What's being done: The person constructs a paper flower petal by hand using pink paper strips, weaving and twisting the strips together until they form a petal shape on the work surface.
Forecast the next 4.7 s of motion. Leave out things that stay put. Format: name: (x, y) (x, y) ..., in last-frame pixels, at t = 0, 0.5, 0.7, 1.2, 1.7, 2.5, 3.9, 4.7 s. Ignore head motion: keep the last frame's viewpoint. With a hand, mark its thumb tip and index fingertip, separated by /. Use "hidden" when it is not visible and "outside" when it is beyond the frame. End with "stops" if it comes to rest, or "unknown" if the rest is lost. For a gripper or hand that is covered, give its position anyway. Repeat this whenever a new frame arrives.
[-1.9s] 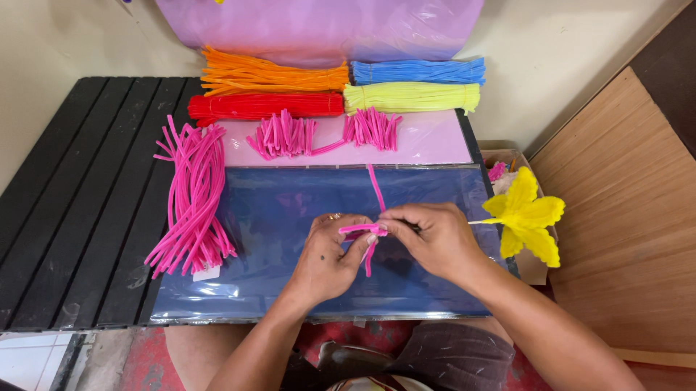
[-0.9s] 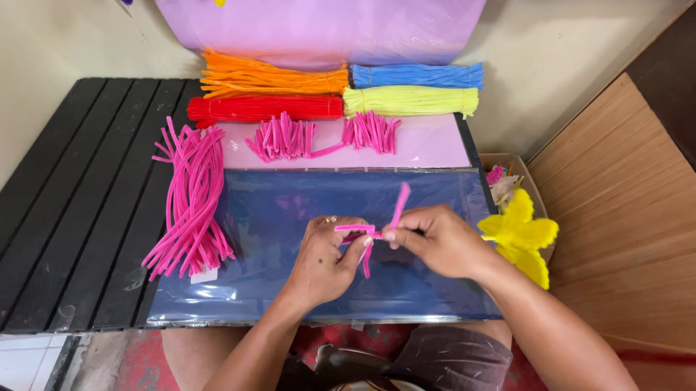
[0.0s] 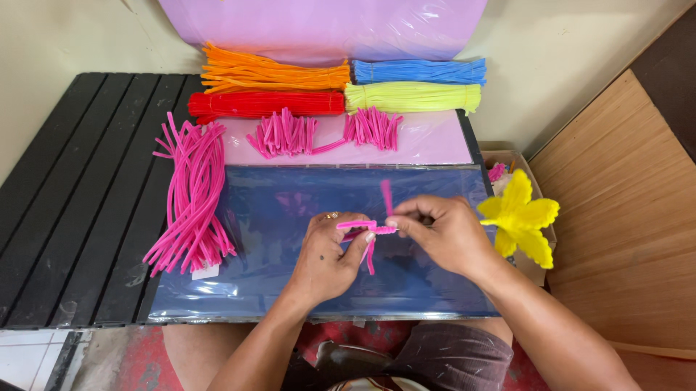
pink pipe-cleaner petal: (373, 228) (371, 225) (367, 223) (370, 225) (379, 247) (338, 220) (370, 239) (360, 238)
yellow flower on a stick: (517, 219) (522, 220) (537, 208) (527, 218) (517, 246) (466, 129) (445, 124) (445, 124)
left hand: (370, 232)/(374, 231) (367, 231)/(370, 236) (364, 229)/(366, 236) (366, 230)/(369, 234) (376, 243)/(375, 246) (337, 223)/(338, 221) (367, 243)/(367, 246) (355, 240)/(351, 245)
right hand: (395, 221)/(394, 218) (396, 242)/(393, 234) (380, 232)/(394, 222) (396, 216)/(393, 214) (404, 248)/(399, 262) (396, 242)/(425, 238) (369, 249)/(377, 271) (379, 246)/(372, 200)

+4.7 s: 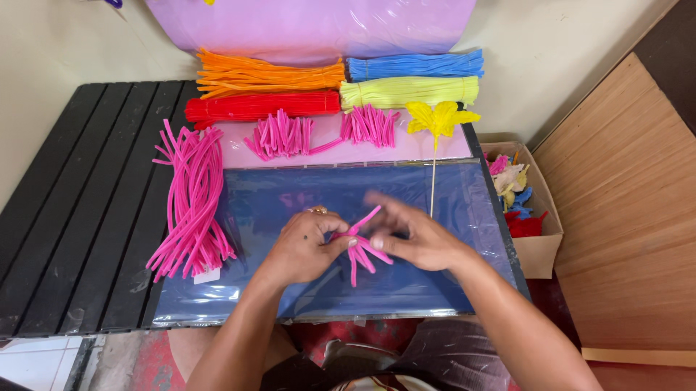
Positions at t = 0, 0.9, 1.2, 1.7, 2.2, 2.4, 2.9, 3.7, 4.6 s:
pink pipe-cleaner petal: (357, 238) (374, 236) (366, 237) (370, 250) (340, 187) (335, 195) (353, 216) (361, 211) (354, 205)
left hand: (351, 240)/(348, 245) (369, 239)/(369, 234) (356, 240)/(357, 243) (353, 248)/(357, 251) (332, 196)/(332, 193) (326, 206)/(324, 205) (334, 216)/(338, 218) (378, 257)/(361, 213) (383, 265)/(365, 215)
right hand: (376, 245)/(367, 199) (364, 253)/(359, 252) (368, 245)/(379, 261) (398, 255)/(399, 271) (339, 223)/(332, 232) (353, 230)/(346, 240) (380, 213)/(372, 209) (369, 230)/(369, 226) (371, 227)/(376, 228)

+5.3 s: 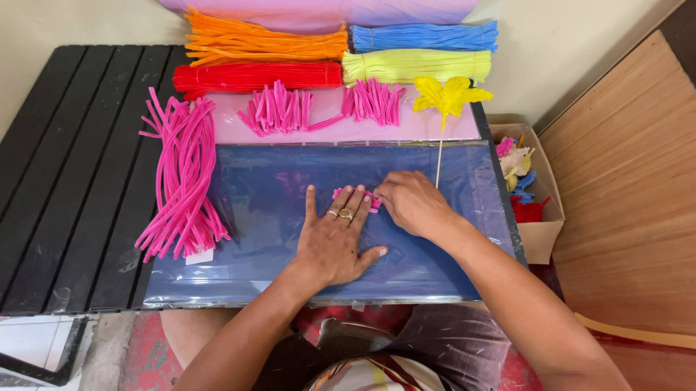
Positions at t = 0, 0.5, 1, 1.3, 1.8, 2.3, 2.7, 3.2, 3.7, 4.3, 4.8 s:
pink pipe-cleaner petal: (368, 200) (364, 196) (353, 199) (361, 200) (371, 202) (372, 203) (374, 202) (372, 200) (372, 201) (353, 202) (353, 239)
left hand: (386, 250)/(368, 199) (385, 250)/(368, 200) (339, 222)/(337, 217) (353, 206)/(348, 208) (399, 248)/(368, 195) (396, 248)/(371, 194) (395, 248)/(370, 193) (395, 247)/(370, 193) (401, 246)/(369, 192) (344, 209)/(319, 175) (369, 223)/(372, 233)
right hand: (383, 200)/(384, 204) (376, 214)/(375, 209) (374, 205)/(385, 214) (374, 214)/(386, 217) (382, 218)/(385, 211) (379, 205)/(377, 202) (392, 202)/(399, 200) (377, 207)/(387, 208) (380, 208)/(377, 202) (377, 204)/(381, 202) (378, 221)/(376, 218)

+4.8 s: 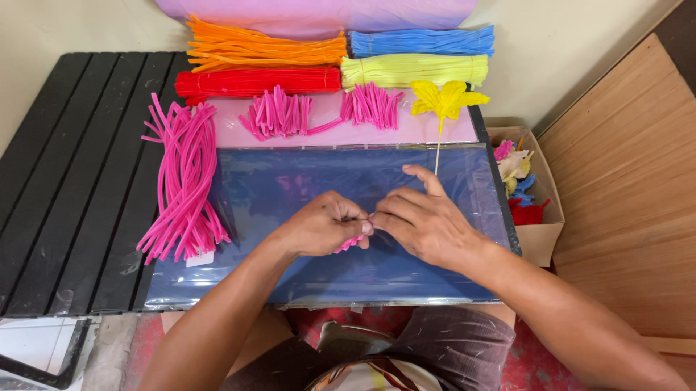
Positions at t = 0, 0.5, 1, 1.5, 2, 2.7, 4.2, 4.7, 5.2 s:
pink pipe-cleaner petal: (351, 241) (371, 219) (361, 221) (376, 211) (396, 227) (375, 206) (372, 225) (377, 236) (371, 228)
left hand: (367, 225)/(370, 236) (366, 221)/(373, 231) (367, 214)/(371, 228) (363, 218)/(371, 226) (380, 236)/(388, 247) (374, 209)/(377, 227) (367, 231)/(364, 245) (363, 234)/(364, 238) (366, 234)/(369, 242)
right hand: (374, 223)/(374, 220) (389, 224)/(386, 215) (390, 217)/(385, 211) (387, 220)/(390, 220) (391, 220)/(390, 223) (378, 208)/(377, 210) (380, 226)/(378, 229) (380, 237)/(387, 239) (374, 227)/(381, 224)

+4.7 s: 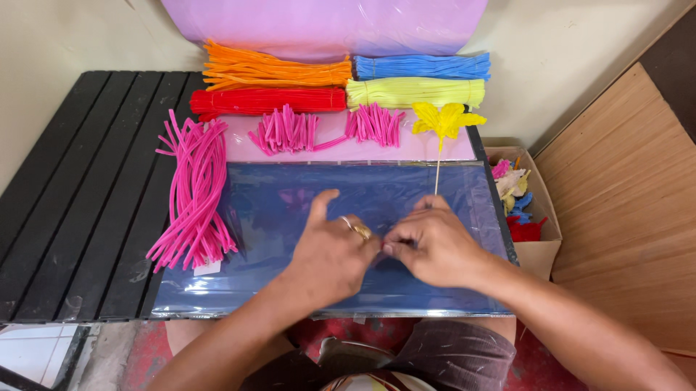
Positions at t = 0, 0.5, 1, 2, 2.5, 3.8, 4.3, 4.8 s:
pink pipe-cleaner petal: (382, 247) (376, 239) (355, 269) (377, 188) (378, 205) (379, 202) (378, 206) (378, 210)
left hand: (368, 244)/(369, 249) (370, 244)/(374, 252) (381, 257)/(376, 270) (370, 213)/(377, 213) (376, 228)/(376, 239) (373, 215)/(377, 210) (373, 225)/(381, 232) (380, 219)/(389, 224)
right hand: (384, 248)/(391, 250) (379, 237)/(386, 234) (391, 255)/(385, 248) (380, 221)/(382, 185) (370, 200)/(363, 194) (370, 204)/(366, 208) (367, 194)/(363, 181) (368, 203)/(360, 178)

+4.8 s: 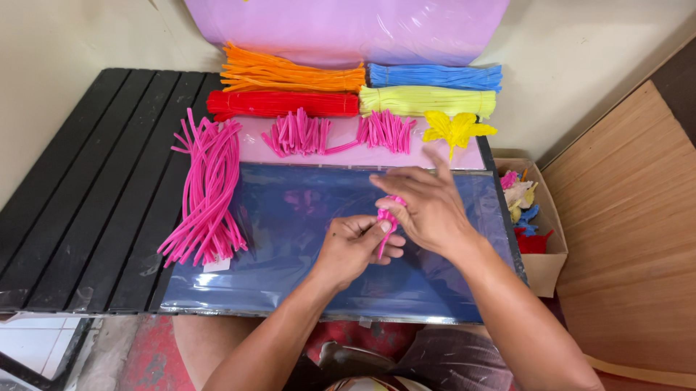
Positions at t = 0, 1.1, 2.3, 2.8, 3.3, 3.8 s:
pink pipe-cleaner petal: (388, 214) (390, 214) (377, 204) (378, 201) (385, 208) (381, 216)
left hand: (389, 222)/(398, 228) (394, 227)/(396, 246) (381, 211)/(385, 213) (376, 214)/(383, 218) (386, 230)/(389, 229) (380, 227)/(386, 234)
right hand: (379, 206)/(372, 181) (378, 214)/(352, 199) (371, 206)/(366, 220) (371, 209)/(369, 232) (373, 210)/(353, 206) (370, 219)/(358, 205)

